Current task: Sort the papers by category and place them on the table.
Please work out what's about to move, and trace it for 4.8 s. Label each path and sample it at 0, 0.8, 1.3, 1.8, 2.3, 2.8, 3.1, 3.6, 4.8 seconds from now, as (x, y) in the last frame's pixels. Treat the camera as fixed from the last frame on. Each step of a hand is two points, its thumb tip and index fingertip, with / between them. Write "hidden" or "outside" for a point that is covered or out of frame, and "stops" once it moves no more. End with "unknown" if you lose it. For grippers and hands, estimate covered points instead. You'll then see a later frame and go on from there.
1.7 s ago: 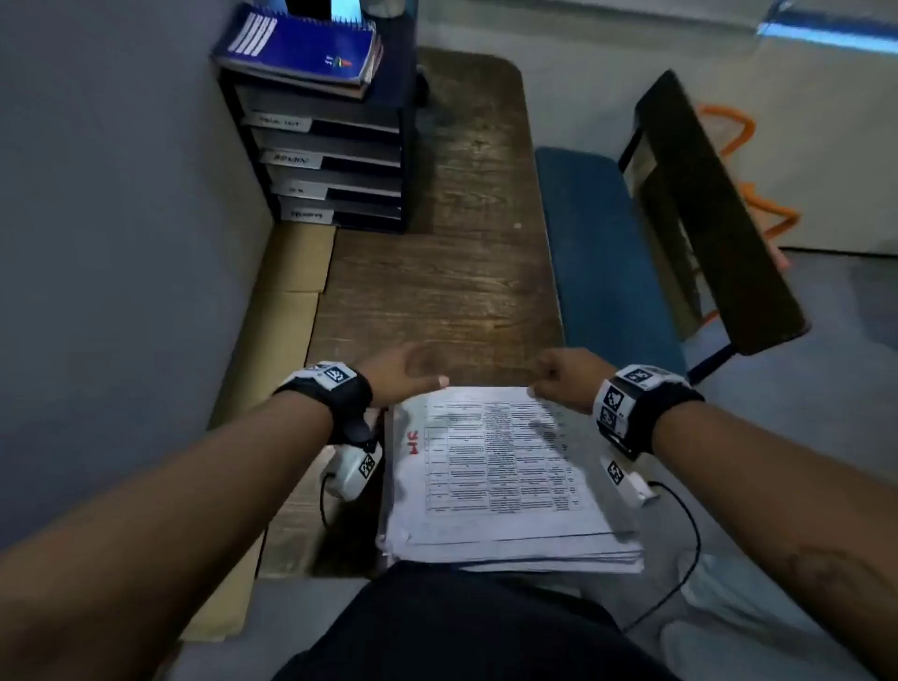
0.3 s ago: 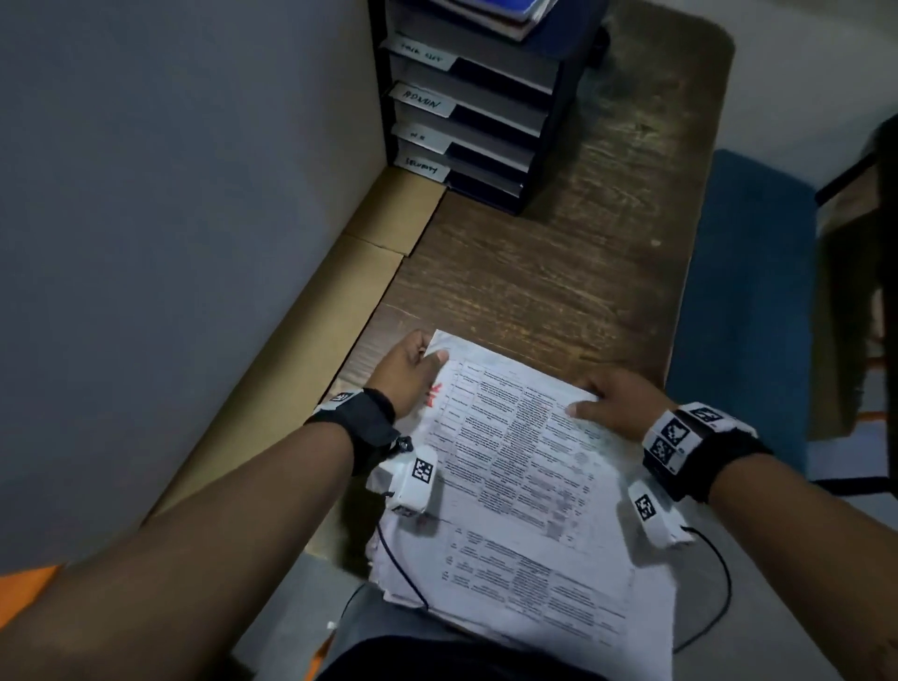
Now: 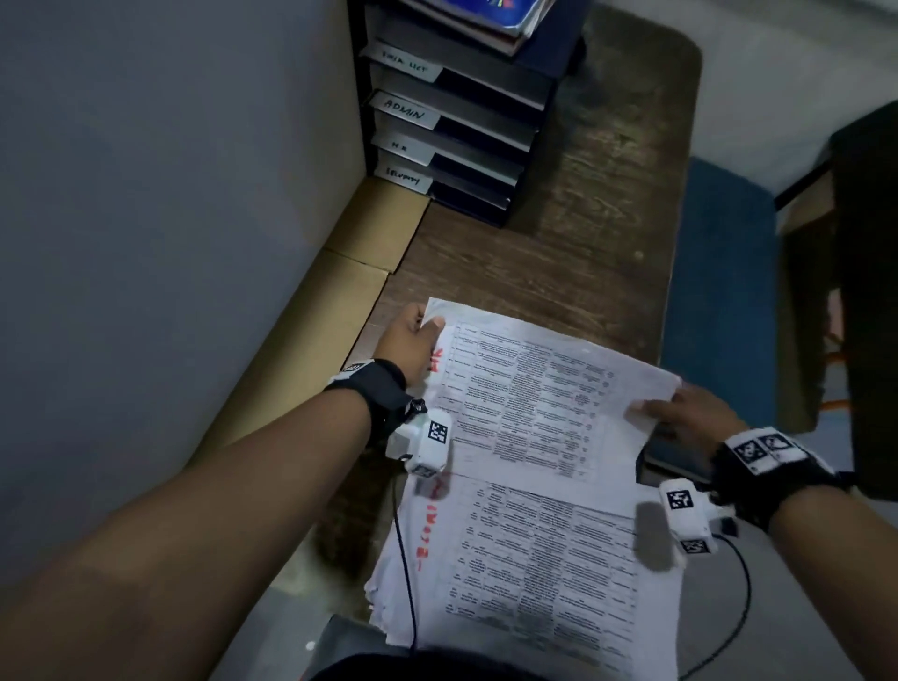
printed sheet marked HR in red: (540, 404) (579, 372) (569, 378) (585, 376) stops
printed sheet marked SECURITY in red: (533, 576) (533, 576) (533, 576) (541, 562) (519, 453) (622, 286) (620, 272) (607, 255) (609, 261)
unlabelled printed sheets: hidden hidden hidden hidden (503, 553) (503, 553) (503, 553) (503, 553) (513, 530)
left hand: (440, 315)/(437, 324) (411, 428)/(400, 426) (442, 503)/(409, 489) (434, 505)/(409, 493) (419, 379)/(412, 382) (489, 318)/(476, 303) (484, 384)/(488, 357) (476, 375)/(496, 368) (443, 462)/(436, 428)
right hand: (636, 410)/(631, 400) (656, 406)/(657, 409) (643, 408)/(665, 383) (608, 452)/(615, 461) (624, 425)/(634, 436) (693, 345)/(685, 335) (685, 329)/(681, 325) (668, 309)/(673, 308) (629, 505)/(634, 485)

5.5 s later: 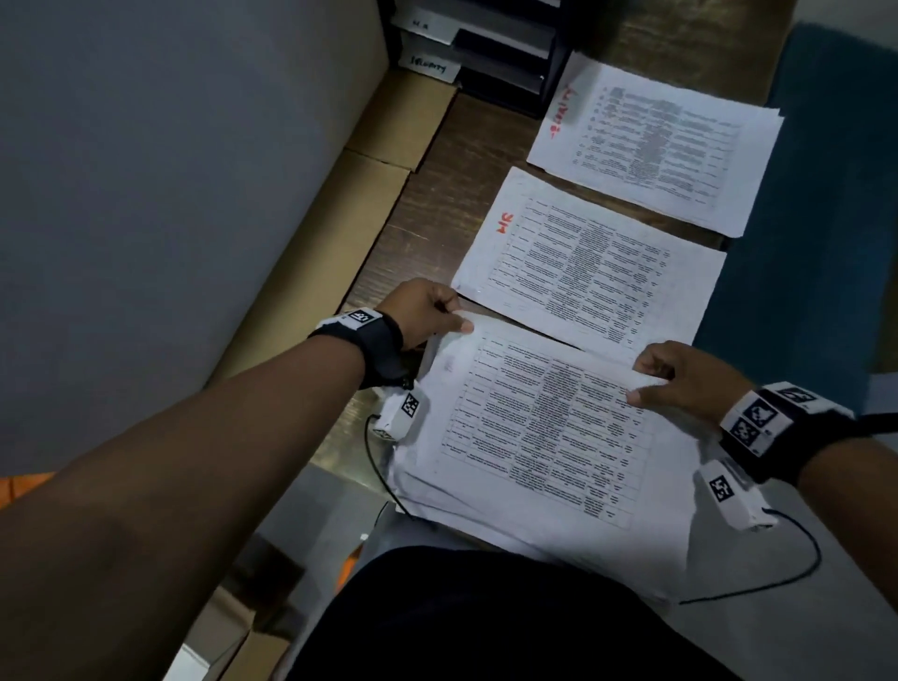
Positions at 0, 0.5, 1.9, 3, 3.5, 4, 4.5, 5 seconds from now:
unlabelled printed sheets: (550, 428) (566, 402) (541, 388) (524, 262) (435, 190) (394, 167) (380, 182) (380, 182)
left hand: (469, 330)/(449, 325) (451, 334)/(428, 330) (429, 362)/(431, 352) (429, 263)/(431, 265) (364, 177)/(347, 135) (398, 262)/(402, 231) (426, 307)/(413, 305) (428, 459)/(391, 446)
right hand: (628, 400)/(643, 381) (649, 362)/(654, 363) (630, 389)/(642, 372) (575, 322)/(562, 302) (470, 268)/(468, 248) (438, 260)/(436, 261) (501, 359)/(514, 340) (509, 339)/(519, 336)

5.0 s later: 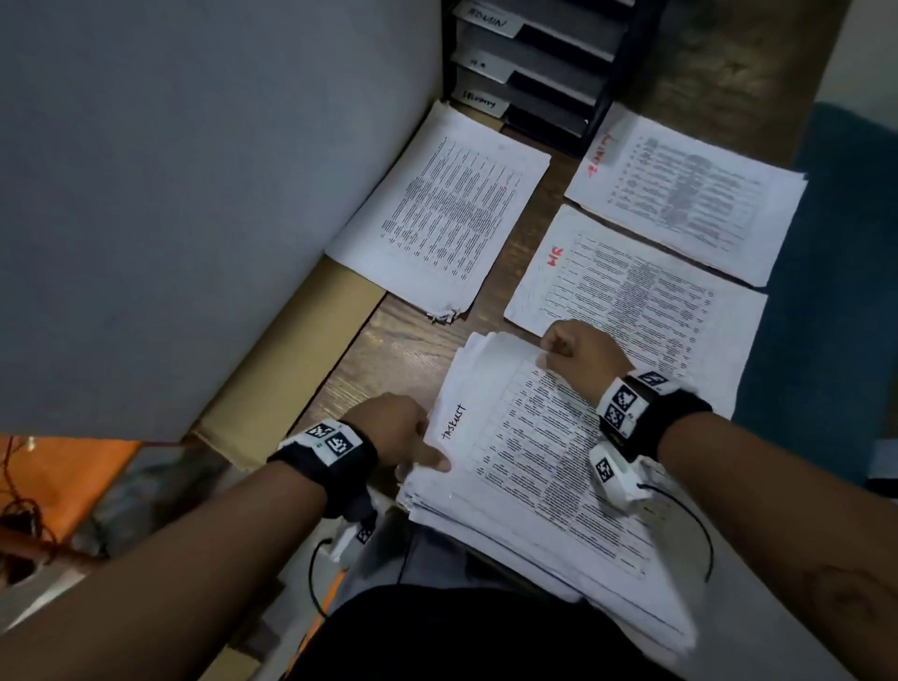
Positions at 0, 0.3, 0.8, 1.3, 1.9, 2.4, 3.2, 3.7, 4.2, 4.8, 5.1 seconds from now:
printed sheet marked TASKLIST in black: (554, 475) (553, 448) (534, 438) (510, 326) (454, 221) (440, 213) (445, 208) (443, 202) stops
printed sheet marked HR in red: hidden hidden hidden hidden (539, 447) (539, 447) (539, 447) (539, 447) (553, 475) (560, 459) (545, 419)
left hand: (450, 468)/(413, 452) (446, 452)/(433, 433) (429, 372)/(427, 371) (432, 333)/(430, 346) (395, 263)/(381, 252) (388, 280)/(342, 231) (400, 297)/(390, 270) (387, 338)/(388, 330) (402, 412)/(380, 405) (403, 404)/(386, 366) (430, 375)/(424, 358)
right hand: (539, 358)/(550, 357) (549, 334)/(560, 337) (562, 352)/(574, 340) (567, 330)/(562, 319) (516, 243)/(516, 247) (495, 238)/(501, 243) (490, 248)/(504, 247) (481, 239)/(493, 245) (554, 420)/(573, 379) (590, 384)/(605, 379) (596, 348)/(602, 345)

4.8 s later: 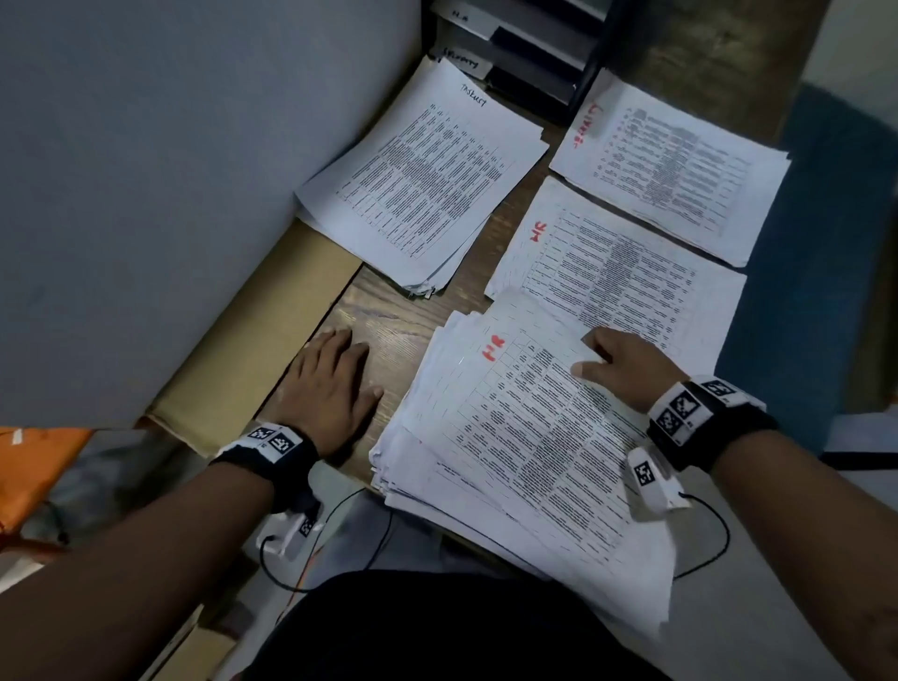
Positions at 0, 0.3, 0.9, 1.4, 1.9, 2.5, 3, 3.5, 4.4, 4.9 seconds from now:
printed sheet marked HR in red: (540, 442) (526, 402) (505, 321) (567, 288) (640, 291) (660, 278) stops
printed sheet marked TASK LIST and IT LOGS: hidden (572, 438) (572, 438) (572, 438) (572, 438) (572, 453) (540, 412) (571, 304) (669, 264) (505, 170)
left hand: (379, 386)/(360, 346) (407, 356)/(400, 338) (382, 286)/(392, 282) (425, 294)/(425, 274) (459, 409)/(411, 403) (421, 416)/(396, 410) (401, 348)/(395, 360) (411, 302)/(417, 303) (452, 412)/(416, 395) (456, 197)/(448, 193)
right hand: (572, 366)/(587, 361) (579, 328)/(585, 325) (627, 344)/(618, 326) (657, 339)/(654, 328) (725, 329)/(734, 325) (718, 356)/(726, 341) (662, 373)/(664, 365) (643, 353)/(640, 325) (740, 322)/(736, 307) (556, 269)/(546, 260)

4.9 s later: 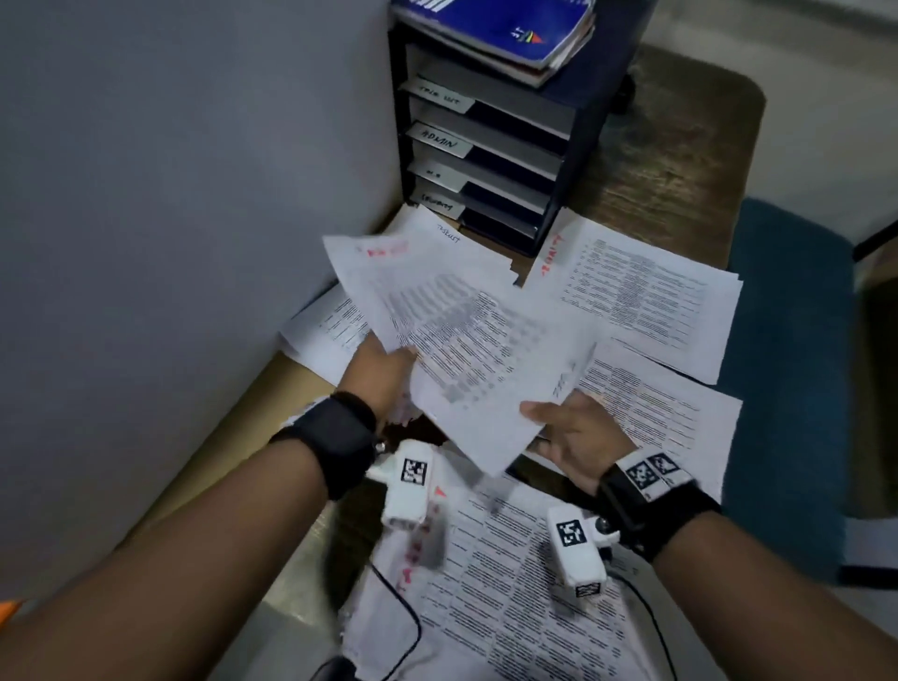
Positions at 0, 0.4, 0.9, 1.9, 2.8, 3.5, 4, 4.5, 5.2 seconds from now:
printed sheet marked TASK LIST and IT LOGS: (460, 337) (411, 323) (392, 299) (397, 317) (397, 317) (397, 317) hidden hidden hidden
printed sheet marked TASK LIST in red: (505, 590) (505, 590) (505, 590) (516, 597) (484, 532) (442, 326) (395, 302) (395, 310) (395, 310)
printed sheet marked SECURITY in red: hidden hidden hidden hidden (516, 597) (516, 597) (516, 597) (516, 597) (533, 616)
left hand: (423, 344)/(419, 335) (376, 309)/(369, 289) (366, 365)/(353, 323) (392, 568)/(356, 567) (377, 439)/(377, 441) (359, 354)/(334, 326) (331, 396)/(317, 387) (406, 540)/(370, 543) (401, 578)/(376, 565)
right hand: (523, 407)/(515, 394) (467, 386)/(462, 369) (433, 347)/(435, 347) (571, 493)/(570, 493) (553, 493)/(580, 495) (482, 375)/(490, 350) (443, 346)/(456, 343) (457, 357)/(463, 360) (508, 521)/(526, 500)

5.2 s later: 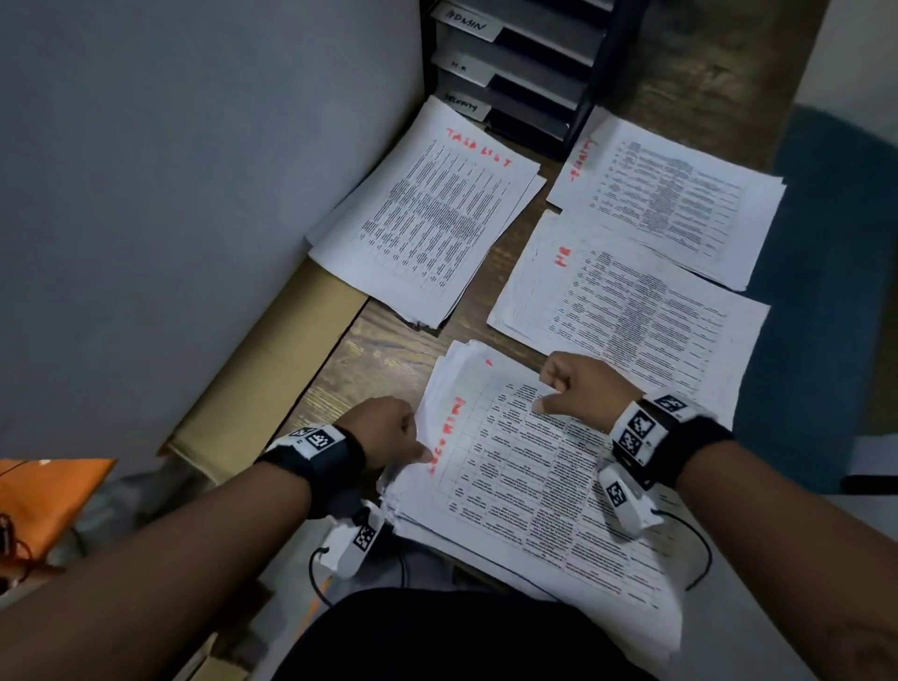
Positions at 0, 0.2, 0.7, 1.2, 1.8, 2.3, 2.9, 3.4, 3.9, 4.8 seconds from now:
printed sheet marked SECURITY in red: (554, 484) (549, 490) (544, 449) (531, 393) (548, 258) (644, 216) (693, 187) (665, 178) (673, 191) (673, 191)
printed sheet marked TASKLIST in red: hidden hidden hidden (553, 479) (553, 479) (553, 479) (553, 479) (553, 479) (537, 473) (544, 455)
left hand: (432, 456)/(410, 444) (436, 455)/(410, 440) (434, 447)/(424, 425) (413, 326)/(423, 318) (410, 254)/(412, 260) (495, 267)/(490, 265) (443, 325)/(434, 336) (453, 388)/(417, 384) (449, 433)/(416, 413) (451, 437)/(423, 422)
right hand: (532, 408)/(549, 390) (534, 407)/(555, 398) (564, 357)/(551, 355) (590, 378)/(591, 372) (657, 328)/(626, 335) (713, 283)/(712, 288) (738, 256)/(749, 253) (724, 216)/(813, 207) (548, 367)/(552, 363) (542, 370)/(539, 368)

